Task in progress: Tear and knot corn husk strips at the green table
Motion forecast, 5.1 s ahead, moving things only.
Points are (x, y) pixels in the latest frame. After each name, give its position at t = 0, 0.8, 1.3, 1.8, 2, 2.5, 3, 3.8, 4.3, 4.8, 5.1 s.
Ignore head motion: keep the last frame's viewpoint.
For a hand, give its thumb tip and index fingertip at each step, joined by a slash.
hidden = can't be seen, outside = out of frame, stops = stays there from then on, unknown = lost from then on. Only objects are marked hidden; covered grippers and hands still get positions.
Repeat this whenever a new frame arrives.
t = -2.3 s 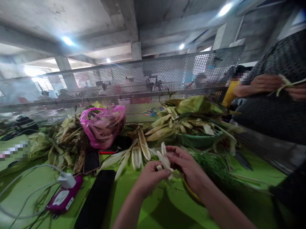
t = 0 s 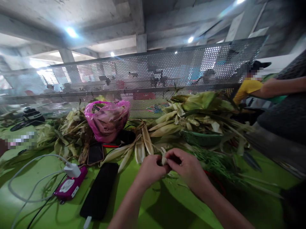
knotted corn husk strips: (164, 160) (161, 164) (161, 162) (153, 151) (148, 147) (152, 147) (156, 150) (157, 150) (157, 150) (158, 151) (155, 151)
left hand: (169, 169)/(166, 170) (167, 172)/(166, 172) (168, 171)/(168, 170) (159, 148)/(158, 153) (150, 144)/(152, 148) (153, 145)/(159, 148) (157, 148)/(162, 148) (152, 144)/(161, 146) (153, 145)/(163, 148) (158, 146)/(163, 151) (153, 144)/(157, 149)
right hand: (169, 160)/(166, 159) (165, 164)/(159, 159) (166, 164)/(160, 161) (166, 159)/(161, 152) (159, 163)/(156, 162) (159, 162)/(157, 161) (159, 160)/(158, 162) (163, 159)/(162, 160) (163, 158)/(161, 159) (166, 158)/(164, 159) (166, 166)/(165, 168)

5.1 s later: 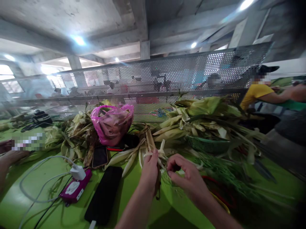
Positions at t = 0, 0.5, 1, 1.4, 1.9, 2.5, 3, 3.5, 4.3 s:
knotted corn husk strips: (160, 156) (165, 157) (165, 159) (173, 165) (174, 164) (170, 165) (169, 161) (167, 158) (171, 160)
left hand: (158, 149)/(162, 154) (162, 150)/(165, 156) (164, 151)/(161, 159) (182, 168)/(175, 171) (185, 174)/(184, 176) (167, 154)/(178, 169) (166, 153)/(172, 165) (167, 154)/(167, 162) (173, 158)/(174, 163)
right hand: (171, 172)/(171, 174) (170, 161)/(171, 158) (173, 159)/(172, 158) (179, 154)/(179, 157) (175, 160)/(175, 161) (178, 156)/(177, 156) (181, 152)/(181, 151) (173, 160)/(176, 168) (181, 152)/(180, 150)

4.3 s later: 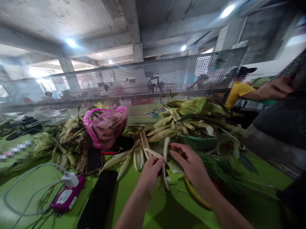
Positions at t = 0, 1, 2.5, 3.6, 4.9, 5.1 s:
knotted corn husk strips: (163, 160) (152, 154) (163, 159) (162, 157) (168, 162) (168, 161)
left hand: (165, 157)/(166, 162) (153, 150)/(155, 152) (161, 154)/(160, 164) (160, 154)/(162, 154) (172, 163)/(169, 169) (172, 165)/(171, 172)
right hand: (172, 151)/(171, 150) (159, 166)/(161, 168) (167, 154)/(165, 156) (170, 151)/(169, 160) (171, 154)/(172, 142) (169, 157)/(170, 156)

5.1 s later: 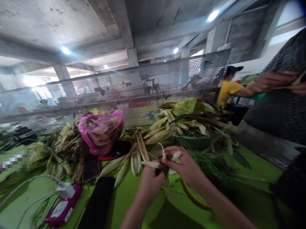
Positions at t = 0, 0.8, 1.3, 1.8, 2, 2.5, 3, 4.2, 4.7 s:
knotted corn husk strips: (163, 163) (160, 161) (157, 160) (150, 157) (133, 155) (145, 157) (156, 162) hidden (108, 167)
left hand: (167, 167)/(167, 174) (158, 157)/(160, 169) (155, 157)/(157, 164) (139, 151)/(143, 158) (128, 149)/(134, 156) (138, 154)/(148, 158) (152, 163)/(156, 169) (122, 154)/(126, 152) (121, 154)/(124, 153)
right hand: (164, 159)/(165, 157) (163, 154)/(164, 161) (160, 156)/(162, 166) (156, 166)/(163, 178) (157, 159)/(160, 170) (156, 161)/(158, 169) (158, 160)/(155, 158) unknown

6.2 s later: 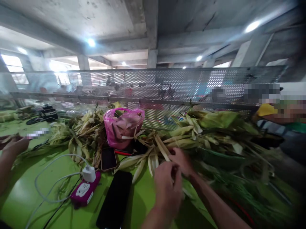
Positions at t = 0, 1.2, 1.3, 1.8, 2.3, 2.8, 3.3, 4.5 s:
broad pale corn husk: (163, 148) (185, 158) (182, 157) (169, 152) (170, 153) (182, 154) (180, 152) (166, 146)
long corn husk piece: hidden hidden hidden (197, 150) (192, 148) (186, 147) stops
left hand: (178, 170)/(181, 169) (178, 160)/(179, 165) (176, 159)/(175, 165) (159, 151)/(162, 155) (162, 154)/(162, 157) (180, 161)/(177, 161) (183, 165)/(180, 166) (166, 156)/(161, 153)
right hand: (170, 155)/(167, 153) (190, 164)/(190, 160) (186, 167)/(185, 164) (191, 163)/(188, 160) (179, 160)/(173, 157) (184, 166)/(183, 167) (184, 167)/(180, 166) (215, 155)/(210, 159)

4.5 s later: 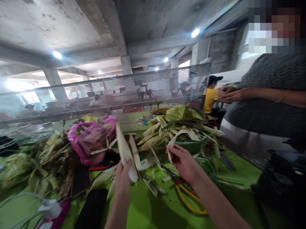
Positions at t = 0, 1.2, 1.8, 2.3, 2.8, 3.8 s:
broad pale corn husk: (125, 151) (144, 149) (142, 150) (143, 150) (88, 161) (145, 150)
thin corn husk strip: hidden hidden hidden hidden (203, 143) (160, 152)
left hand: (131, 159)/(130, 158) (147, 165)/(146, 164) (143, 165)/(144, 166) (147, 166)/(148, 165) (107, 159)/(105, 158) (143, 165)/(143, 167)
right hand: (168, 146)/(167, 151) (148, 168)/(145, 167) (149, 167)/(145, 167) unknown

